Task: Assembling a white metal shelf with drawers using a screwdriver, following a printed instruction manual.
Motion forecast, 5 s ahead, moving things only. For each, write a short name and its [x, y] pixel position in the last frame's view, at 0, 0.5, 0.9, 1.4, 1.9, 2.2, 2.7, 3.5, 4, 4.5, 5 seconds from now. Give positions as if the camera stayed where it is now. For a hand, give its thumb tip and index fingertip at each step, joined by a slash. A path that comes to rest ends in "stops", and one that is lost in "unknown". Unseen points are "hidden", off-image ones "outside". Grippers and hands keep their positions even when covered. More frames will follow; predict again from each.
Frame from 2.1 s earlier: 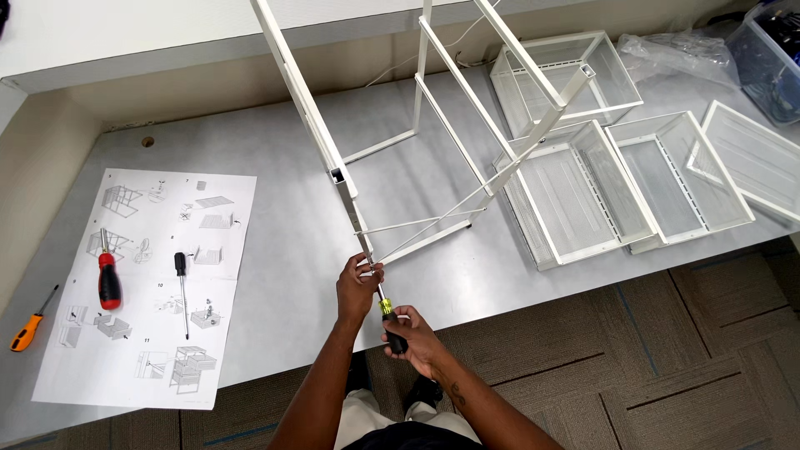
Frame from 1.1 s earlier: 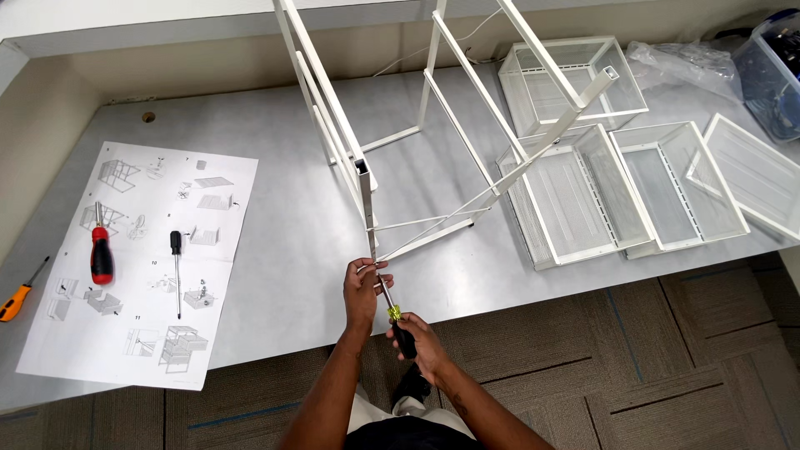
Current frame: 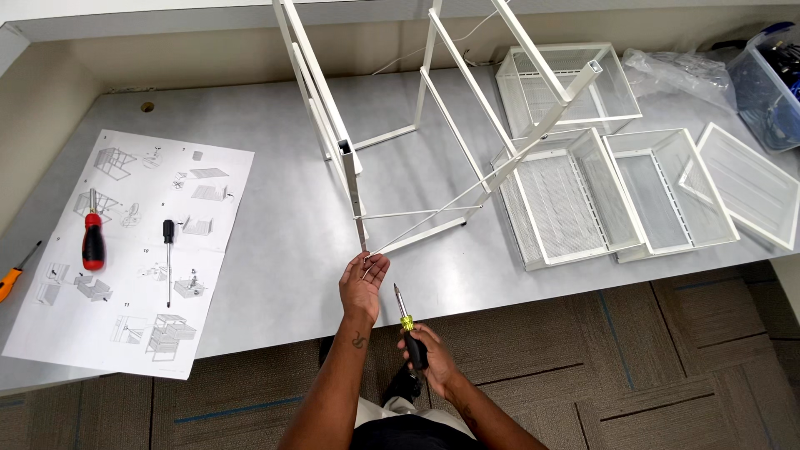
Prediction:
black and yellow screwdriver: [409, 329] [408, 339] [388, 341] [375, 339] [337, 334] [327, 334] [329, 336] [351, 342] [431, 349] [491, 337] [520, 315]
white metal shelf frame: [414, 131] [414, 131] [414, 131] [414, 131] [414, 131] [414, 131] [414, 131] [414, 131] [414, 131] [414, 131] [390, 136]
small metal screw: [368, 267] [339, 298] [249, 316] [185, 310] [181, 301] hidden hidden hidden hidden hidden hidden
left hand: [360, 258]/[367, 255] [337, 288]/[340, 281] [241, 311]/[250, 300] [148, 312]/[182, 296] [149, 295]/[180, 289] [156, 285]/[183, 283] [168, 281]/[191, 281] [292, 287]/[302, 284] [441, 269]/[445, 259] [514, 192]/[492, 156] [502, 181]/[500, 183]
right hand: [410, 332]/[404, 332] [410, 340]/[401, 342] [390, 344]/[383, 346] [376, 340]/[370, 344] [336, 335]/[334, 338] [326, 334]/[325, 337] [328, 338]/[326, 343] [352, 343]/[351, 346] [431, 350]/[429, 354] [494, 340]/[491, 340] [528, 323]/[516, 315]

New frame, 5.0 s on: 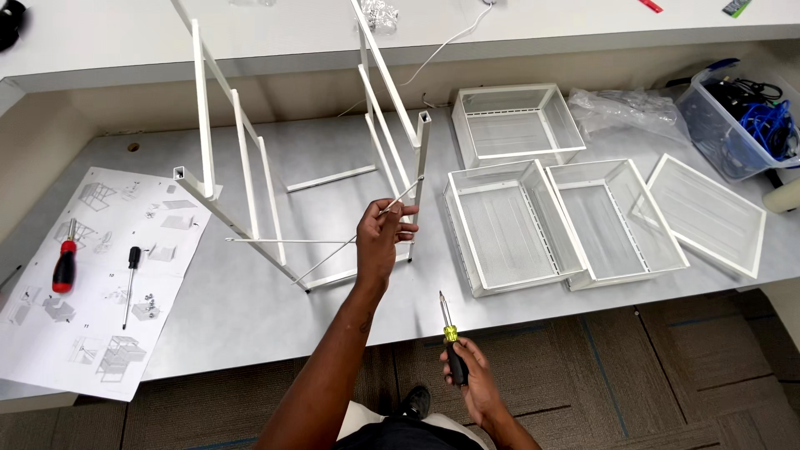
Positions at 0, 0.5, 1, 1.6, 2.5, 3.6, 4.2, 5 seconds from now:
black and yellow screwdriver: [451, 340] [440, 298] [434, 273] [439, 269] [435, 267] [436, 258] [436, 245] [437, 243]
white metal shelf frame: [319, 169] [311, 164] [314, 160] [317, 159] [319, 158] [315, 152] [314, 145] [311, 143]
small metal screw: hidden [414, 197] [419, 200] [421, 199] [418, 197] [417, 187] [416, 178] [414, 177]
left hand: [397, 204]/[401, 208] [406, 205]/[409, 201] [413, 204]/[416, 191] [409, 205]/[415, 203] [406, 200]/[412, 208] [405, 193]/[408, 198] [408, 183]/[416, 168] [405, 179]/[414, 170]
right hand: [456, 348]/[449, 341] [446, 306]/[431, 296] [442, 281]/[430, 272] [454, 268]/[414, 277] [446, 268]/[415, 273] [439, 263]/[437, 256] [437, 255]/[438, 238] [438, 253]/[434, 243]

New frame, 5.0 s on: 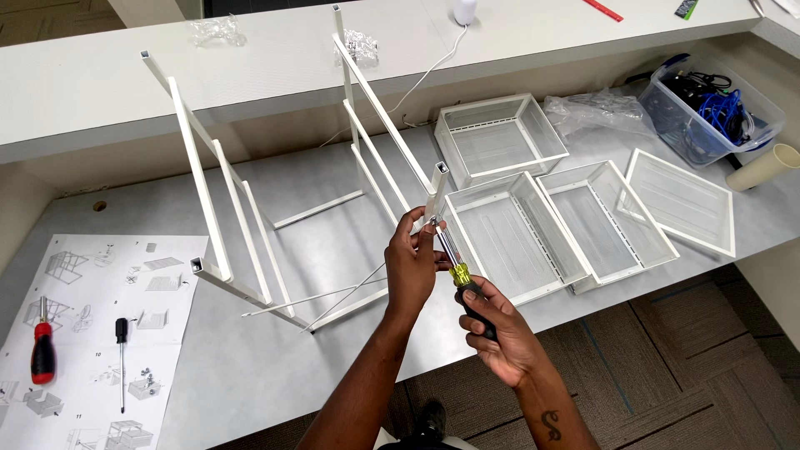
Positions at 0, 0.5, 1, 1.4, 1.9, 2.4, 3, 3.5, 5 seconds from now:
small metal screw: [434, 221] [430, 218] [427, 217] [429, 216] [425, 214] stops
left hand: [427, 225]/[432, 213] [425, 224]/[430, 213] [422, 220]/[426, 209] [423, 219]/[424, 207] [421, 216]/[422, 207] [419, 217]/[423, 207] [420, 216]/[420, 207] [419, 215]/[421, 206] [417, 209]/[420, 202]
right hand: [470, 296]/[461, 283] [471, 289]/[465, 279] [479, 281]/[463, 274] [475, 284]/[458, 273] [472, 283]/[462, 271] [469, 279]/[461, 279] [472, 279]/[459, 276] [464, 279]/[466, 268] [460, 272]/[457, 267]

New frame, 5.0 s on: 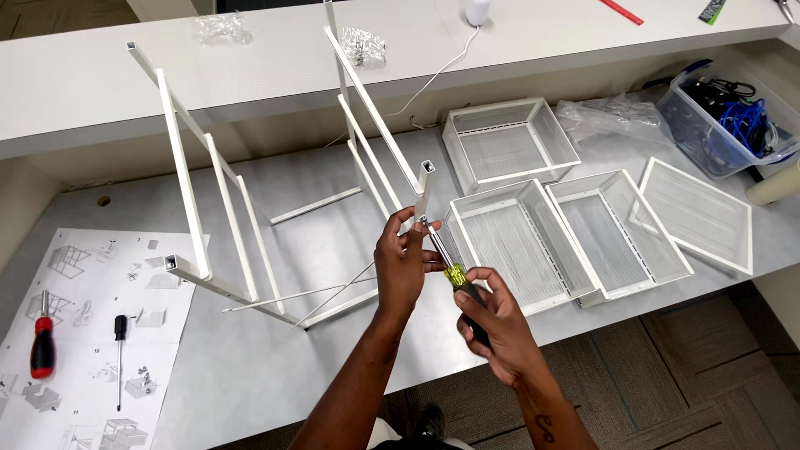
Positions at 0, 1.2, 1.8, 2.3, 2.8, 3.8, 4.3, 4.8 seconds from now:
right hand: [462, 288]/[459, 281] [463, 285]/[445, 277] [467, 289]/[452, 277] [466, 293]/[447, 273] [469, 276]/[446, 270] [453, 281]/[453, 261] [447, 281]/[449, 259] [455, 283]/[456, 259]

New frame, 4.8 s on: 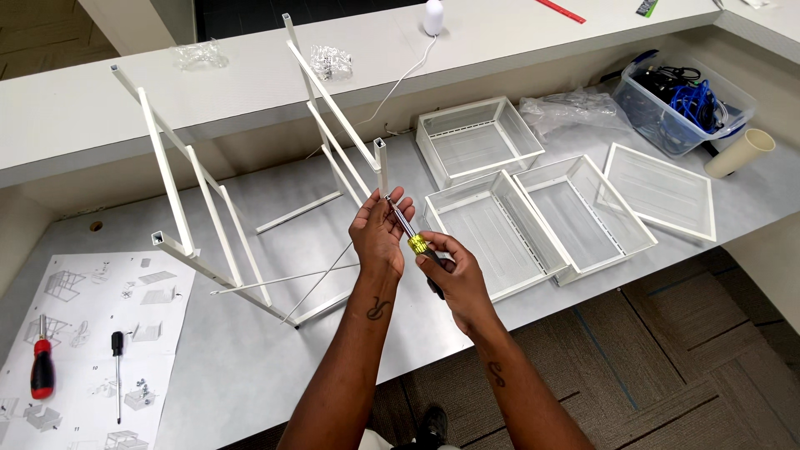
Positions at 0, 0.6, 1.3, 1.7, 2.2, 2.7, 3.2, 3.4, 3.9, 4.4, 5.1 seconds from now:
black and yellow screwdriver: [420, 249] [419, 244] [426, 270] [426, 295] [401, 355] [325, 389] [233, 401] [219, 401] [255, 411] [285, 407] [410, 383]
white metal shelf frame: [278, 183] [275, 181] [272, 184] [295, 197] stops
left hand: [384, 203]/[381, 192] [389, 197]/[380, 191] [393, 220]/[375, 198] [388, 243]/[365, 217] [354, 320]/[358, 307] [278, 369]/[284, 363] [175, 398]/[184, 395] [149, 405]/[156, 402] [149, 400]/[157, 396] [143, 399]/[134, 402] [345, 355]/[347, 353]
right hand: [419, 259]/[421, 240] [418, 251]/[422, 237] [432, 274]/[426, 259] [436, 299]/[427, 283] [410, 354]/[398, 342] [330, 385]/[319, 379] [238, 395]/[232, 393] [223, 396]/[219, 394] [258, 404]/[255, 404] [289, 399]/[286, 398] [412, 379]/[410, 378]

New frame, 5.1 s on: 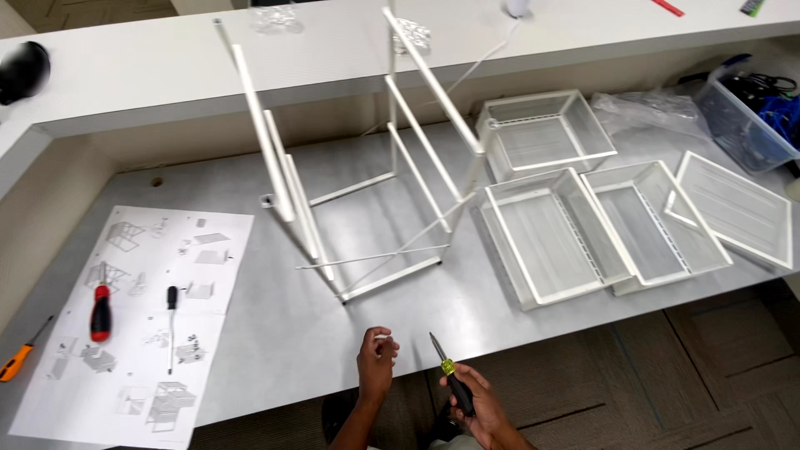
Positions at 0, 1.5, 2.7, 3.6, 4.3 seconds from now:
black and yellow screwdriver: [451, 374] [468, 288] stops
white metal shelf frame: [365, 175] [347, 165] [340, 165] stops
left hand: [388, 337]/[389, 335] [453, 253]/[442, 240] stops
right hand: [455, 370]/[451, 369] [472, 285]/[464, 278] [468, 283]/[464, 293] [471, 287]/[459, 297] [470, 287]/[465, 293]

